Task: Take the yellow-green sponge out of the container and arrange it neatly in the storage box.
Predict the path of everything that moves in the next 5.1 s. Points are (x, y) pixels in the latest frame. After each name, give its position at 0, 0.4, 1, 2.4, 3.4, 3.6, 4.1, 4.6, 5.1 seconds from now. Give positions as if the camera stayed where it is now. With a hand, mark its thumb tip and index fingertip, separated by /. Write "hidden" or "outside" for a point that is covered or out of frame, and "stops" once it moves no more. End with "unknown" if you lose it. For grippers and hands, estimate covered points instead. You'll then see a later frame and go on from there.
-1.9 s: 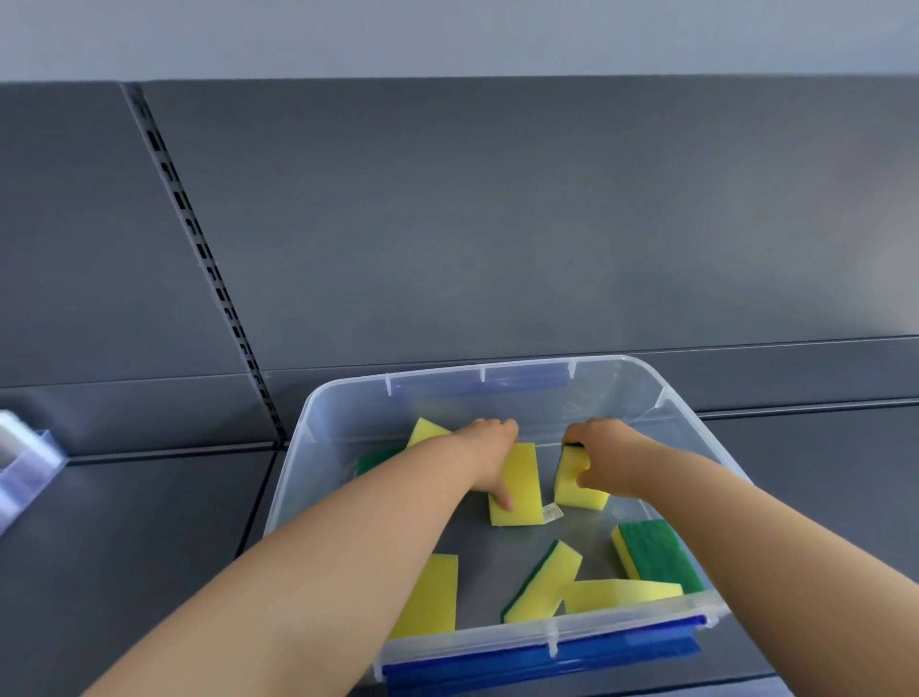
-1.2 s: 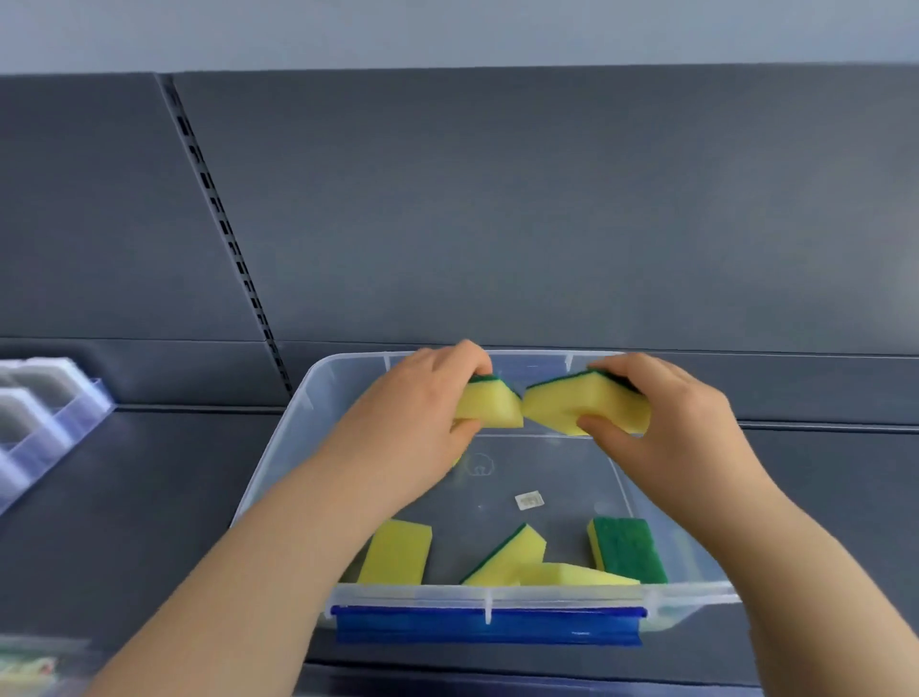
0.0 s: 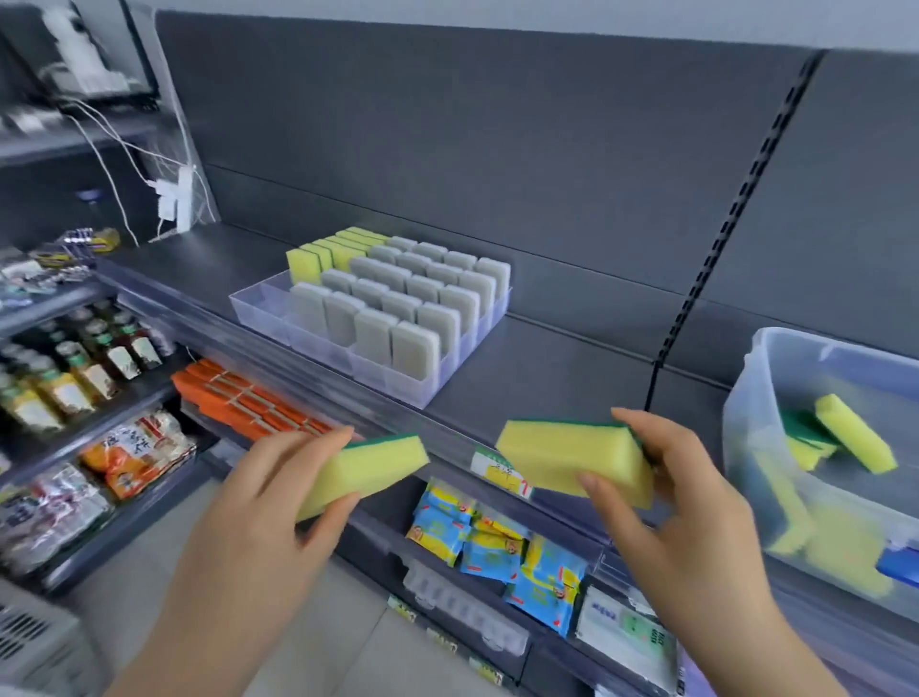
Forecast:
yellow-green sponge: (365, 471) (250, 387) (229, 232) (249, 203) (268, 205) (302, 228) (323, 254) (324, 265) (322, 276)
yellow-green sponge: (574, 458) (400, 331) (328, 209) (323, 245) (332, 256) stops
left hand: (347, 504)/(347, 436) (231, 412)/(229, 359) (218, 246)/(210, 210) (236, 209)/(244, 183) (258, 203)/(271, 183) (294, 227)/(306, 206) (317, 255)/(325, 240) (310, 267)/(320, 257) (299, 239)/(314, 246)
right hand: (566, 482)/(604, 419) (409, 356)/(424, 315) (336, 216)/(349, 188) (331, 238)/(334, 224) (323, 242)/(333, 232) (323, 227)/(327, 217) (328, 237)/(335, 224) (315, 257)/(329, 228) (313, 253)/(332, 235)

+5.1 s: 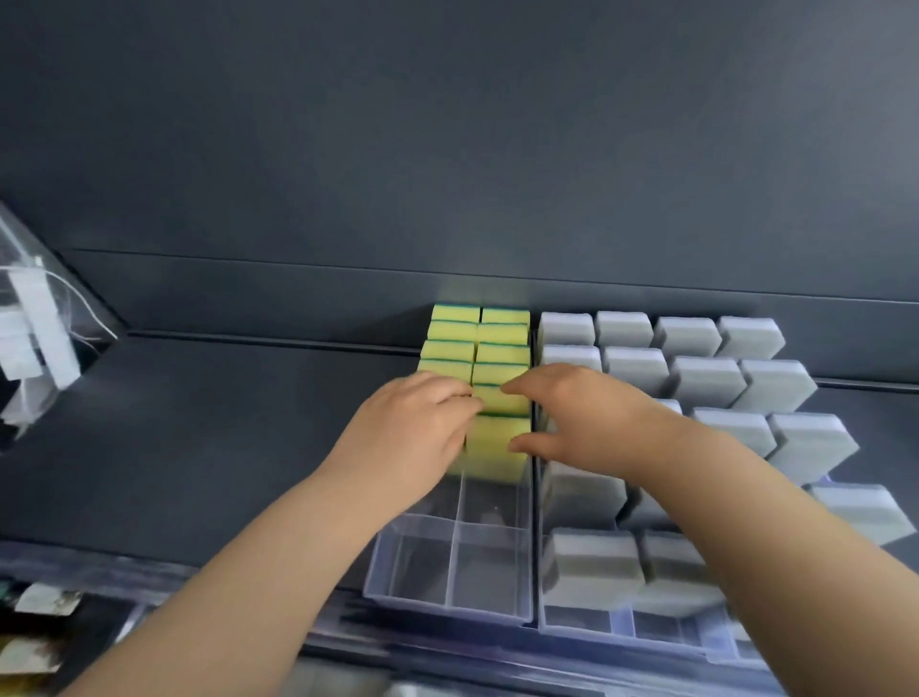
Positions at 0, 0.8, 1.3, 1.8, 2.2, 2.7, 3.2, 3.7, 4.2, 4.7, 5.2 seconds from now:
left hand: (467, 421)/(478, 412) outside/(422, 692) outside outside outside outside outside outside outside outside outside
right hand: (501, 435)/(491, 373) outside/(497, 679) outside unknown

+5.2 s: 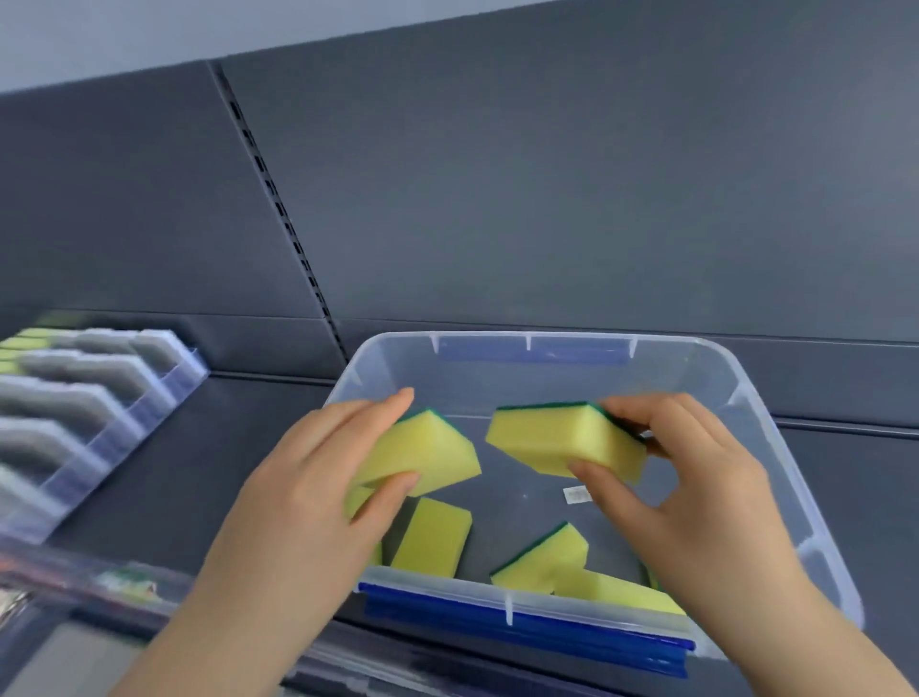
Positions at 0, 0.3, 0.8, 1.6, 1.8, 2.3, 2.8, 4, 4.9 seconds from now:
yellow-green sponge: (564, 440) (378, 507) outside outside outside outside outside outside outside
yellow-green sponge: (419, 454) (310, 497) outside outside outside outside outside outside outside
left hand: (417, 479)/(414, 396) (241, 545)/(241, 463) outside outside outside outside outside outside outside
right hand: (568, 470)/(587, 416) (413, 530)/(428, 459) outside outside outside outside outside outside outside

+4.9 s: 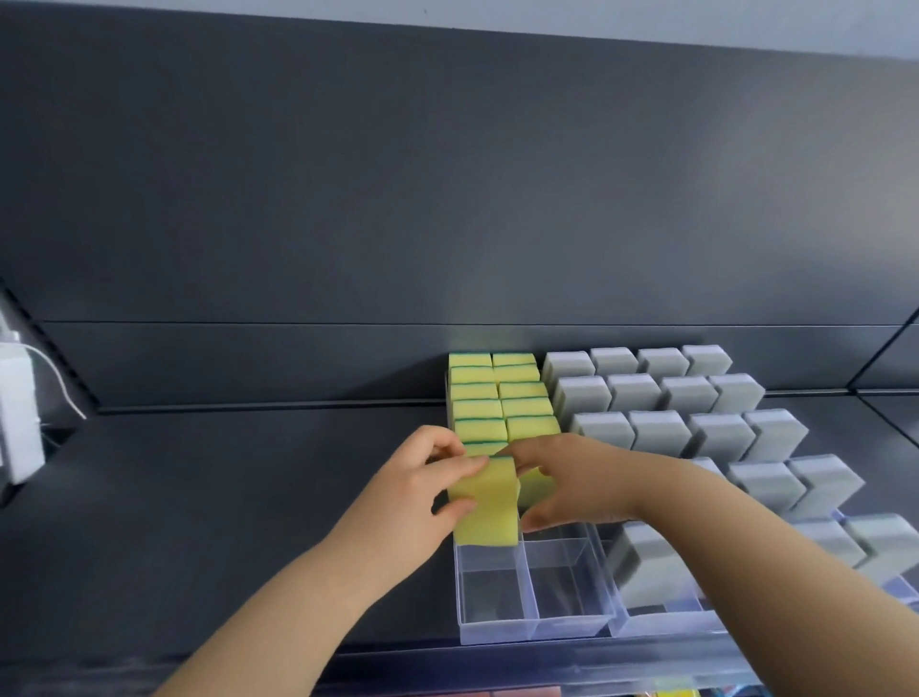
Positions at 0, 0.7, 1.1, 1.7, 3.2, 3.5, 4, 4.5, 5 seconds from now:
yellow-green sponge: (485, 502) (484, 510) (490, 528) hidden hidden hidden hidden hidden hidden
left hand: (473, 504)/(487, 457) (461, 510)/(467, 491) (477, 514)/(482, 501) (572, 493)/(581, 467) outside outside outside outside outside
right hand: (511, 520)/(485, 463) (505, 529)/(482, 446) (494, 537)/(482, 472) (615, 512)/(602, 466) outside outside outside outside outside

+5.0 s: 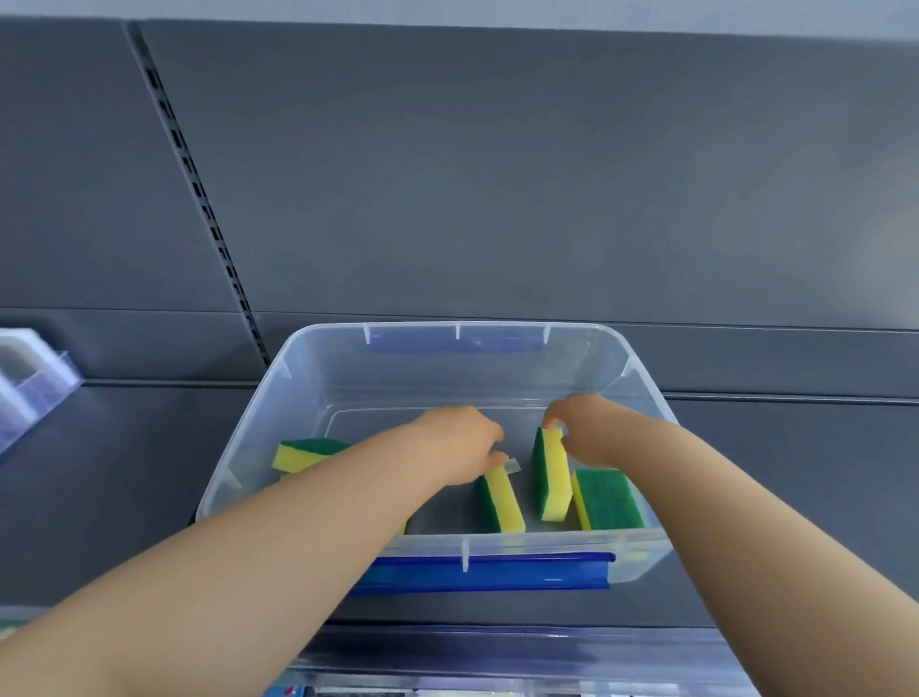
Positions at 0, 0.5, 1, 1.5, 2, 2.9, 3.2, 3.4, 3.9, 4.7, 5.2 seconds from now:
yellow-green sponge: (500, 500) (466, 501) (451, 450) (447, 415) (454, 409) outside outside outside outside outside outside
yellow-green sponge: (553, 473) (534, 480) (524, 436) (535, 419) (524, 407) outside outside outside outside outside outside
left hand: (504, 448)/(489, 438) (492, 472)/(503, 460) (462, 434)/(475, 392) (437, 395)/(461, 352) (466, 408)/(478, 354) outside outside outside outside outside outside
right hand: (571, 433)/(541, 420) (545, 487)/(531, 430) (544, 439)/(537, 402) (548, 412)/(536, 370) (528, 416)/(521, 374) outside outside outside outside outside outside

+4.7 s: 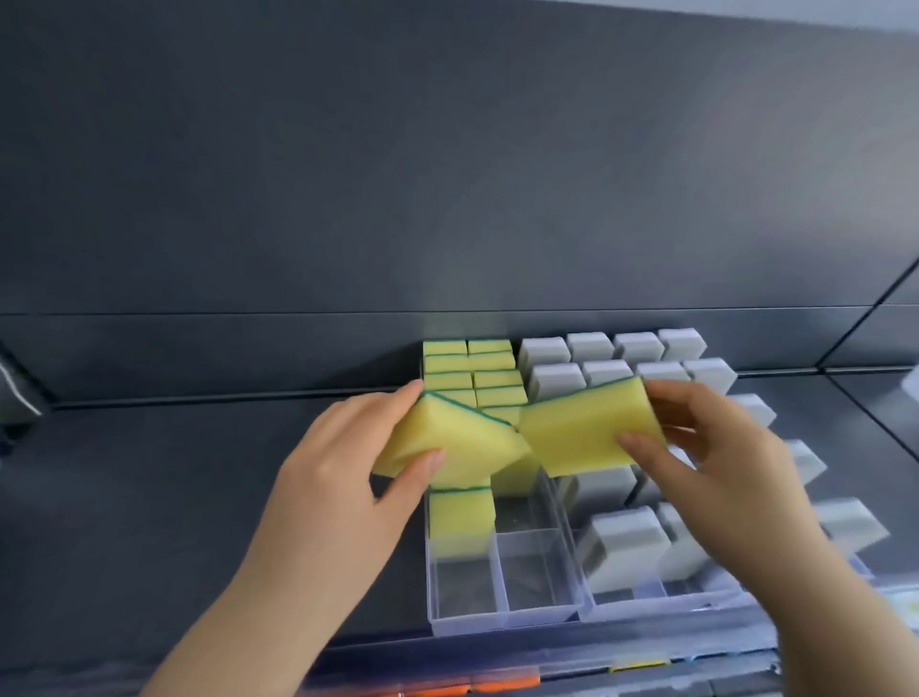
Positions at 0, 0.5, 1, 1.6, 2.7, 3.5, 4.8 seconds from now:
yellow-green sponge: (451, 440) (444, 424) (426, 436) (434, 438) (553, 489) (544, 514) (597, 621)
yellow-green sponge: (592, 427) (561, 449) (524, 465) (521, 473) (526, 460) stops
left hand: (441, 450)/(423, 377) (431, 431)/(403, 359) (411, 443)/(382, 372) (427, 438)/(394, 373) (552, 490)/(550, 426) (522, 508)/(521, 510) outside
right hand: (619, 439)/(624, 391) (572, 437)/(554, 390) (536, 449)/(513, 413) (540, 456)/(515, 425) (571, 452)/(546, 430) (546, 474)/(534, 473) outside

